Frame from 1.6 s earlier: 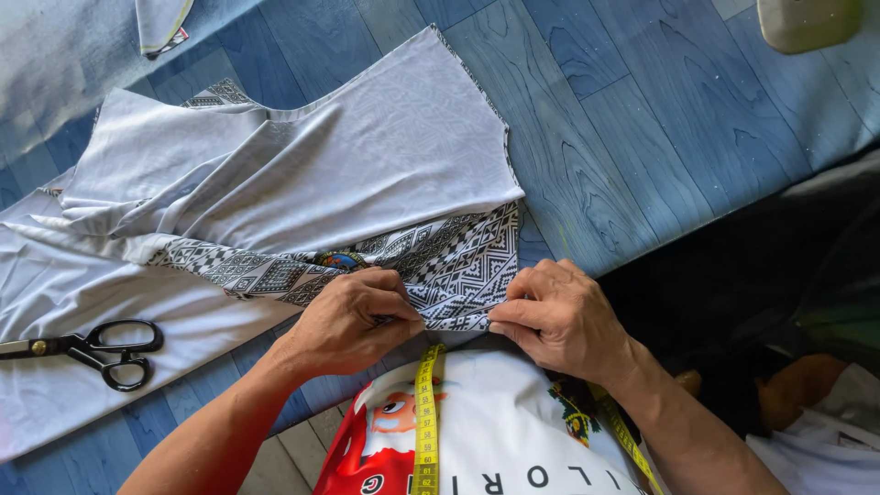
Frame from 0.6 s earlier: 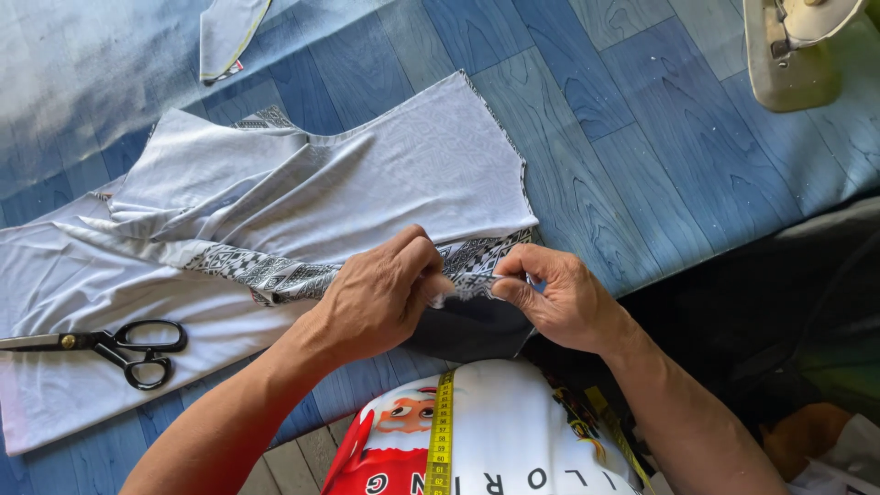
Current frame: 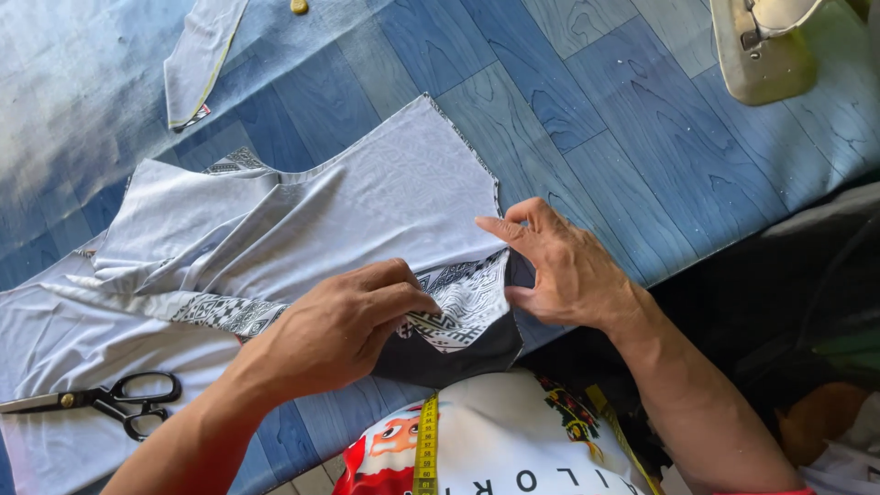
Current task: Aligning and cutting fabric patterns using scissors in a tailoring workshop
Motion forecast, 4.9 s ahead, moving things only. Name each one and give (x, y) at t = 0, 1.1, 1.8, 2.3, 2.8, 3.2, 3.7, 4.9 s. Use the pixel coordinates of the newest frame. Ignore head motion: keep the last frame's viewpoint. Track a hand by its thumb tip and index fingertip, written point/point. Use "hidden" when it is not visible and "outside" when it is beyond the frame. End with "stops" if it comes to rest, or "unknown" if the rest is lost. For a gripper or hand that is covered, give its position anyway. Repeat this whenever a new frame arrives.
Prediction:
white shirt fabric with black patterned print: (289, 268) (276, 255) (284, 251) (264, 254) (291, 259) (288, 271) (286, 285) (270, 283)
left hand: (409, 309)/(431, 310) (350, 197)/(353, 200) (416, 137)/(416, 138) (415, 122)/(414, 120) (429, 362)/(436, 350) (427, 379)/(433, 370) (423, 332)/(418, 336) (432, 304)/(438, 303)
right hand: (488, 299)/(481, 227) (496, 251)/(505, 254) (501, 249)/(515, 260) (499, 251)/(512, 252) (514, 330)/(516, 337) (520, 354)/(505, 348) (500, 337)/(505, 326) (476, 331)/(461, 263)

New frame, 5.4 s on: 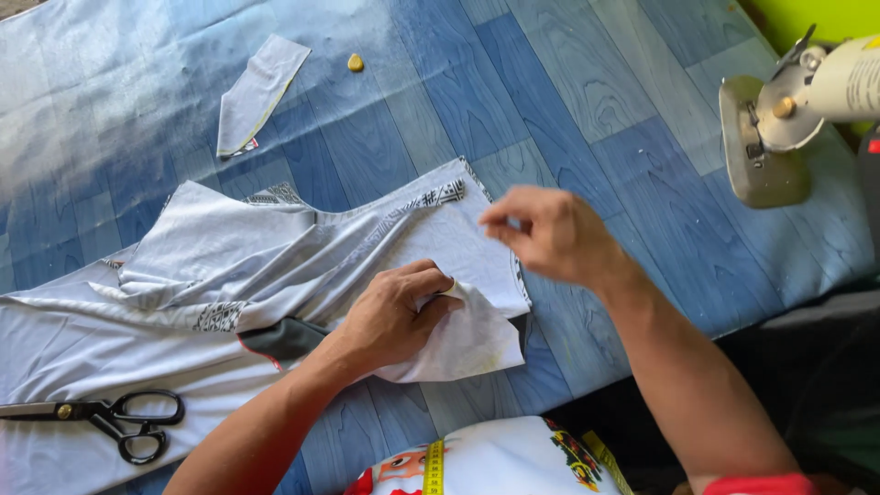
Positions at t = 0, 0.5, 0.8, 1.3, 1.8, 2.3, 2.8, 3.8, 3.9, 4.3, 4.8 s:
white shirt fabric with black patterned print: (289, 300) (260, 303) (257, 300) (264, 294) (272, 284) stops
left hand: (458, 299)/(447, 298) (438, 246)/(434, 243) (444, 215)/(441, 208) (442, 220)/(445, 213) (435, 221)/(443, 209) (444, 219)/(452, 214) (442, 219)/(446, 215) (451, 213)/(447, 209) stops
right hand: (482, 231)/(479, 231) (454, 185)/(456, 185) (453, 198)/(460, 218) (460, 204)/(455, 222) (461, 219)/(452, 218) (457, 226)/(459, 217) (457, 228)/(458, 215) (456, 217)/(459, 221) (455, 217)/(458, 218) (457, 212)/(456, 212) (461, 212)/(457, 216)

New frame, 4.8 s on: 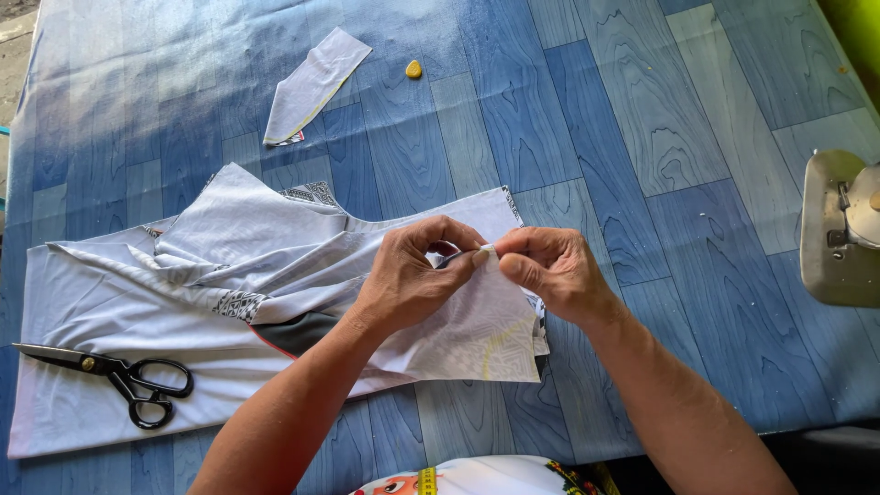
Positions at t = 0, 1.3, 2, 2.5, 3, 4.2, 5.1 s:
left hand: (485, 257)/(482, 251) (495, 312)/(499, 320) (477, 280)/(481, 282) (479, 281)/(483, 283) (471, 267)/(477, 266) (467, 284)/(479, 284) (466, 242)/(478, 246)
right hand: (495, 261)/(490, 262) (500, 199)/(500, 197) (498, 204)/(495, 206) (502, 211)/(497, 208) (501, 207)/(501, 207) (490, 243)/(496, 233) (488, 254)/(484, 250)

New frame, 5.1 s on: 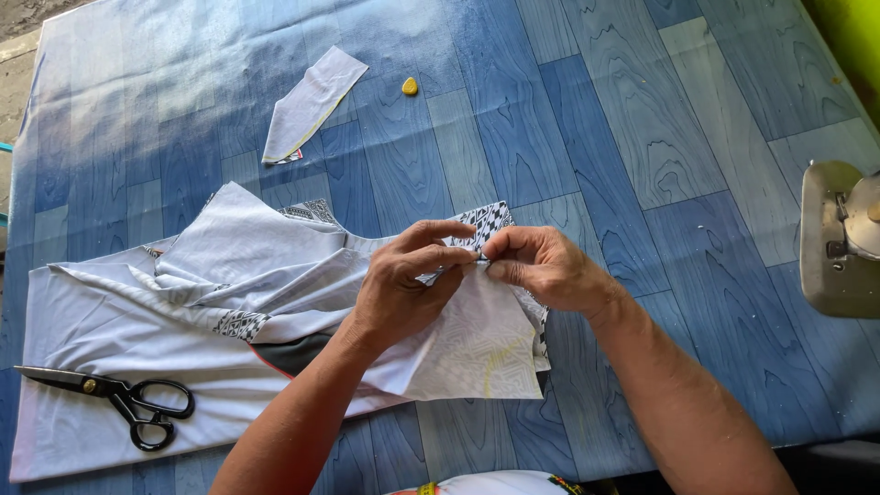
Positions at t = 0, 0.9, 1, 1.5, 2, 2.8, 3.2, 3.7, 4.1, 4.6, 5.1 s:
white shirt fabric with black patterned print: (296, 316) (293, 316) (292, 318) (292, 321) (274, 327) (266, 343) (310, 333) (345, 302) (315, 316) (300, 321) (303, 311)
left hand: (463, 259)/(475, 264) (464, 258)/(472, 261) (465, 257)/(472, 258) (465, 261)/(471, 261) (465, 264)/(474, 260) (497, 382)/(508, 383) (490, 395)/(505, 410) (490, 324)/(496, 338) (489, 236)/(492, 238) (498, 226)/(504, 218) (494, 227)/(504, 226)
right hand: (485, 269)/(481, 265) (478, 265)/(471, 258) (481, 266)/(472, 262) (485, 270)/(477, 267) (489, 274)/(477, 267) (529, 405)/(548, 399) (528, 409)/(511, 382) (525, 436)/(519, 372) (528, 401)/(541, 413) (547, 399)/(550, 414) (536, 392)/(547, 419)

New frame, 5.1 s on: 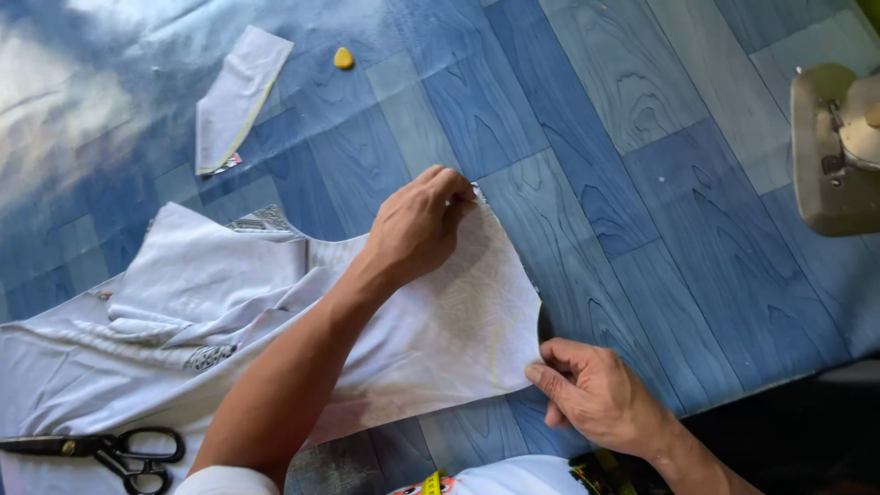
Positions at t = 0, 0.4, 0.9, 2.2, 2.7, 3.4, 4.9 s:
white shirt fabric with black patterned print: (261, 333) (276, 329) (274, 328) (270, 323) (274, 320) (293, 323) (291, 300)
left hand: (456, 202)/(466, 199) (459, 196)/(466, 197) (460, 195)/(464, 194) (456, 229)/(468, 228) (469, 203)/(469, 203) (457, 203)/(465, 199) (433, 211)/(453, 183)
right hand: (528, 370)/(543, 395) (534, 369)/(535, 354) (535, 377)/(541, 326) (519, 329)/(486, 315) (542, 370)/(549, 375) (547, 370)/(557, 306) (523, 379)/(525, 351)

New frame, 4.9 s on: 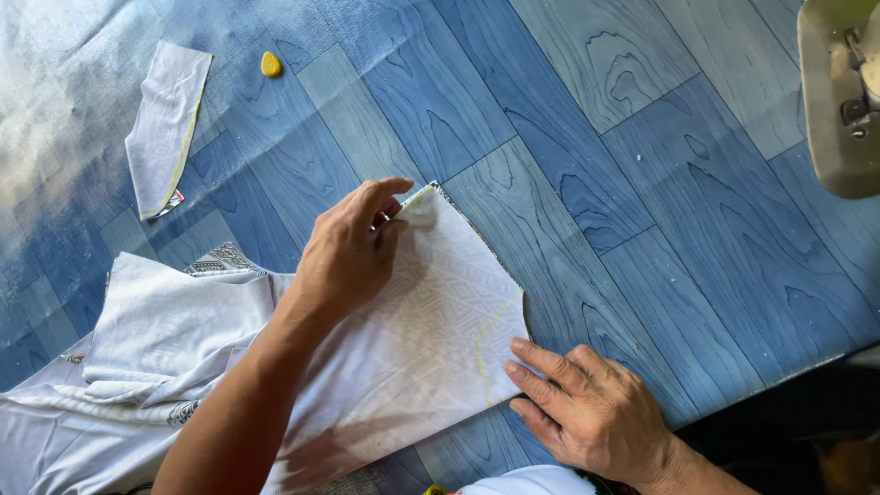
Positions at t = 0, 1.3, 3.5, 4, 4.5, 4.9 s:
white shirt fabric with black patterned print: (241, 357) (218, 409) (280, 334) (303, 307) (303, 319) (226, 426)
left hand: (391, 223)/(408, 189) (408, 228)/(427, 224) (381, 238)/(382, 222) (446, 231)/(454, 209) (441, 245)/(459, 204) (421, 288)/(433, 250)
right hand: (512, 397)/(510, 367) (440, 458)/(418, 367) unknown

